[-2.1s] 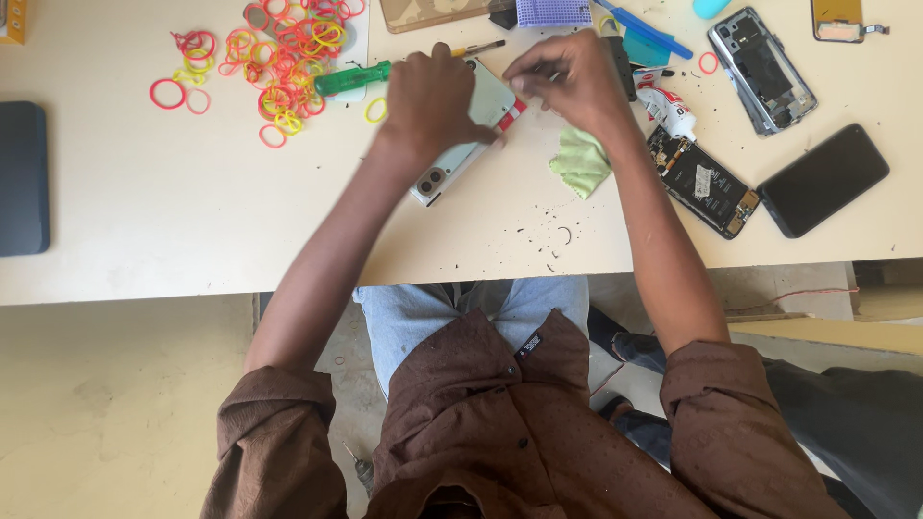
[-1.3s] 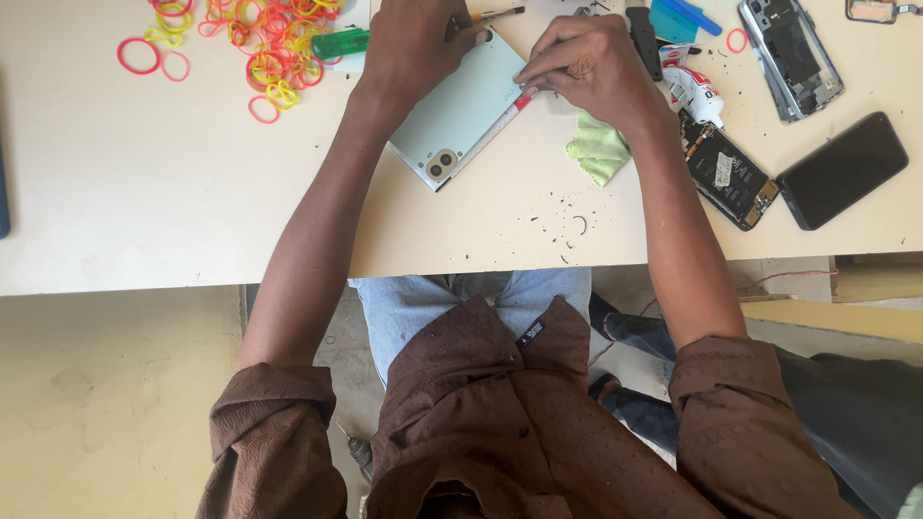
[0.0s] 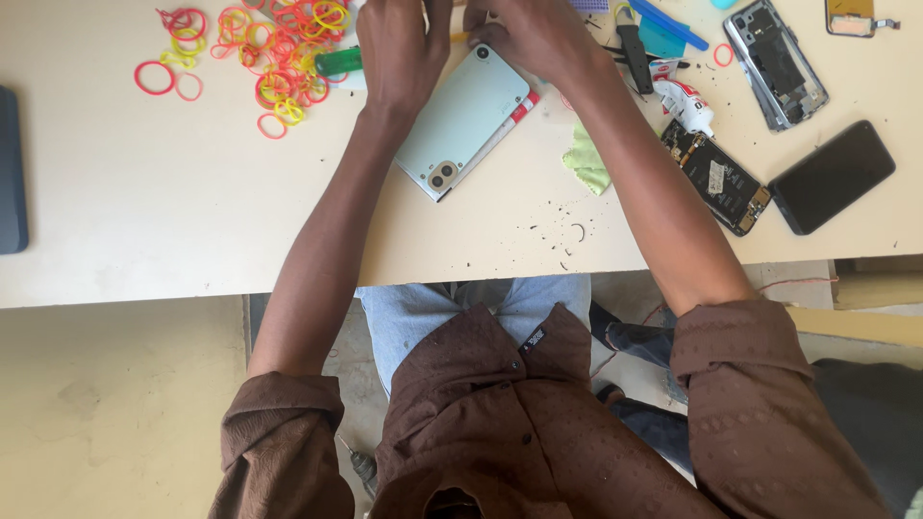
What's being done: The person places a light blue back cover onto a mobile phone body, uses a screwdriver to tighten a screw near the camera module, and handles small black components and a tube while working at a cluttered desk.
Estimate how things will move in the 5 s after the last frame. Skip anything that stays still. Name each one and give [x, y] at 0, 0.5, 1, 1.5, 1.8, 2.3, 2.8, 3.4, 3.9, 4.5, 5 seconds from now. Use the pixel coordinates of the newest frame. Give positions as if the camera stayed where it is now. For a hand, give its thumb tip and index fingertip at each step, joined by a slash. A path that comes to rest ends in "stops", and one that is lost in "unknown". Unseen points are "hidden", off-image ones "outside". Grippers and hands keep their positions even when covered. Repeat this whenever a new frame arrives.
green and yellow screwdriver: [418, 46] [491, 34] [581, 18] [584, 26] [584, 27] [583, 25] [576, 27] [568, 29] [566, 22] [572, 17] [568, 25]
left hand: outside/[427, 3] [472, 44]/[487, 37] [515, 91]/[527, 74] [521, 94]/[528, 78] [519, 97]/[526, 87] [519, 97]/[527, 87] [520, 97]/[527, 85] [518, 96]/[529, 79] [512, 94]/[527, 76] [512, 95]/[527, 81] [511, 97]/[524, 84]
right hand: [473, 38]/[477, 27] outside [559, 48]/[565, 22] [556, 54]/[564, 40] [560, 55]/[564, 38] [542, 55]/[564, 38] [560, 46]/[561, 38] [540, 58]/[551, 54] [551, 58]/[544, 42] [556, 56]/[550, 38] [541, 59]/[546, 43]

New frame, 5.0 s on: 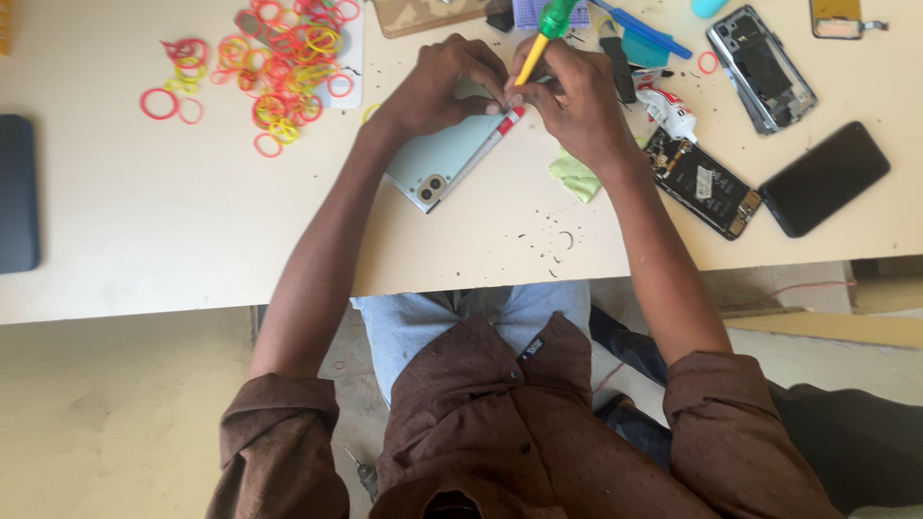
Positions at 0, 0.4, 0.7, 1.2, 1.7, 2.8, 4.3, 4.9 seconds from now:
green and yellow screwdriver: [538, 48] [529, 50] [527, 43] [504, 64] [528, 28] [532, 34] [553, 33] [543, 39]
left hand: [496, 116]/[507, 104] [494, 118]/[508, 101] [496, 118]/[507, 95] [502, 118]/[505, 81] [500, 108]/[509, 91] [495, 113]/[506, 101] stops
right hand: [516, 81]/[519, 65] [507, 84]/[514, 70] [499, 86]/[514, 65] [513, 84]/[508, 69] [516, 71]/[523, 42] [530, 74]/[523, 48] [529, 72]/[536, 49] [523, 73]/[529, 59]

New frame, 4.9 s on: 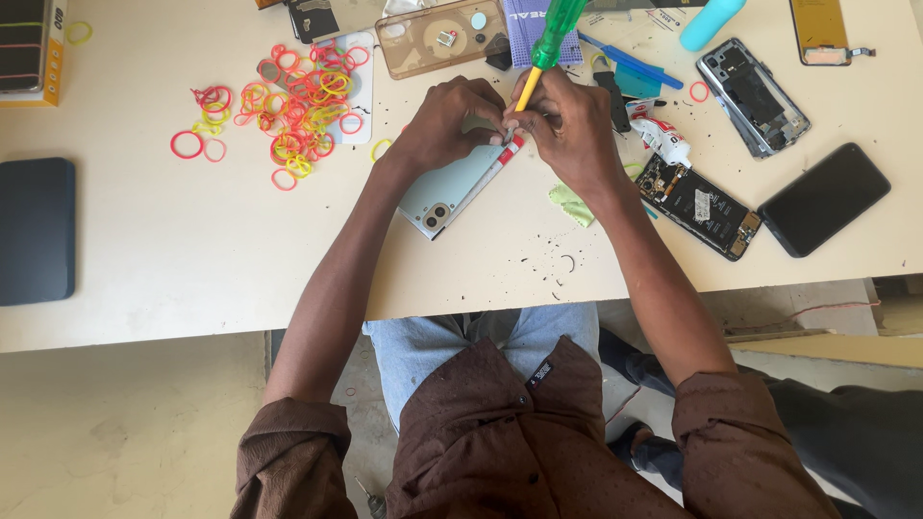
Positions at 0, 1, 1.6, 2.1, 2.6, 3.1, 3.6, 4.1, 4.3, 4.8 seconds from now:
right hand: [517, 108]/[521, 96] [498, 123]/[517, 103] [490, 123]/[517, 91] [488, 121]/[516, 91] [519, 102]/[524, 82] [499, 121]/[524, 95] [488, 119]/[522, 100] [512, 97]/[514, 89] [512, 100]/[519, 88] [501, 108]/[519, 87]

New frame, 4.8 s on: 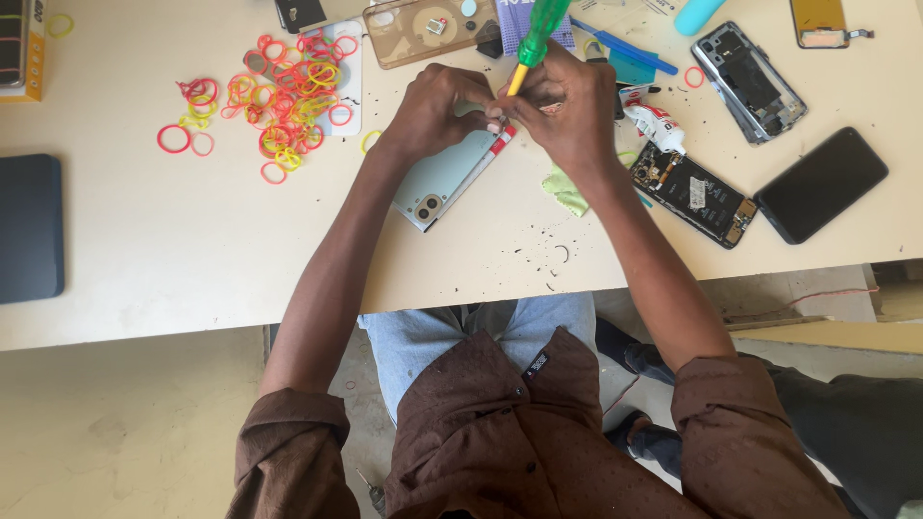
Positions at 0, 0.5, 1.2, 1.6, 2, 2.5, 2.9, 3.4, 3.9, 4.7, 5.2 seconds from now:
green and yellow screwdriver: [521, 74] [525, 69] [526, 62] [529, 68] [516, 69] [525, 60] [530, 60] [529, 54] [564, 75] [542, 122] [542, 122]
left hand: [497, 129]/[501, 106] [499, 131]/[502, 107] [500, 129]/[506, 114] [500, 127]/[502, 109] [496, 123]/[505, 107] [503, 127]/[505, 108] [501, 128]/[507, 112] [504, 124]/[506, 104] [487, 137]/[469, 69] [475, 119]/[449, 81] [469, 115]/[452, 88]
right hand: [495, 96]/[513, 74] [503, 90]/[508, 81] [514, 88]/[512, 79] [507, 89]/[522, 70] [493, 95]/[510, 74] [506, 91]/[518, 65] [505, 81]/[514, 68] [506, 80]/[513, 66] [555, 103]/[559, 81] outside [486, 11]/[480, 6]

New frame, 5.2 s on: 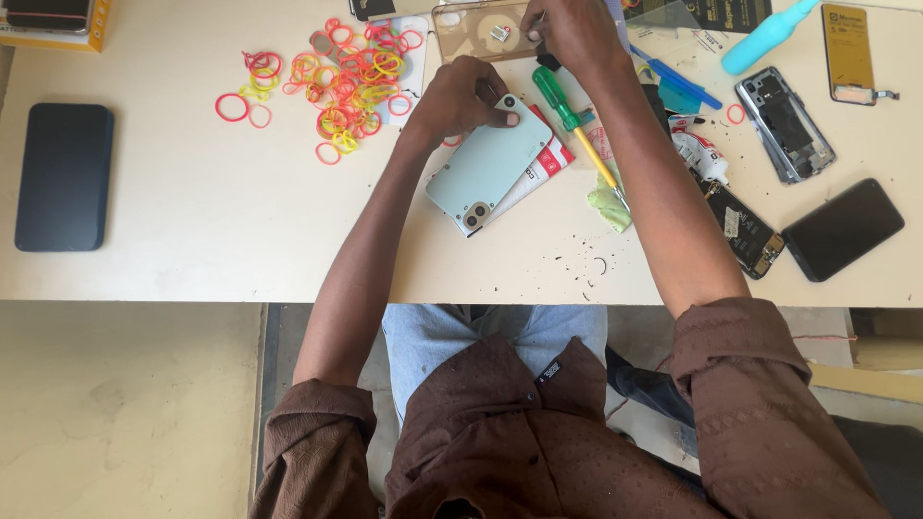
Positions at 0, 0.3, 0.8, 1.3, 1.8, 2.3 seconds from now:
right hand: [535, 30]/[531, 25] [541, 28]/[533, 26] [538, 32]/[535, 27] [527, 98]/[526, 86] [528, 99]/[525, 88] [526, 106]/[524, 93]

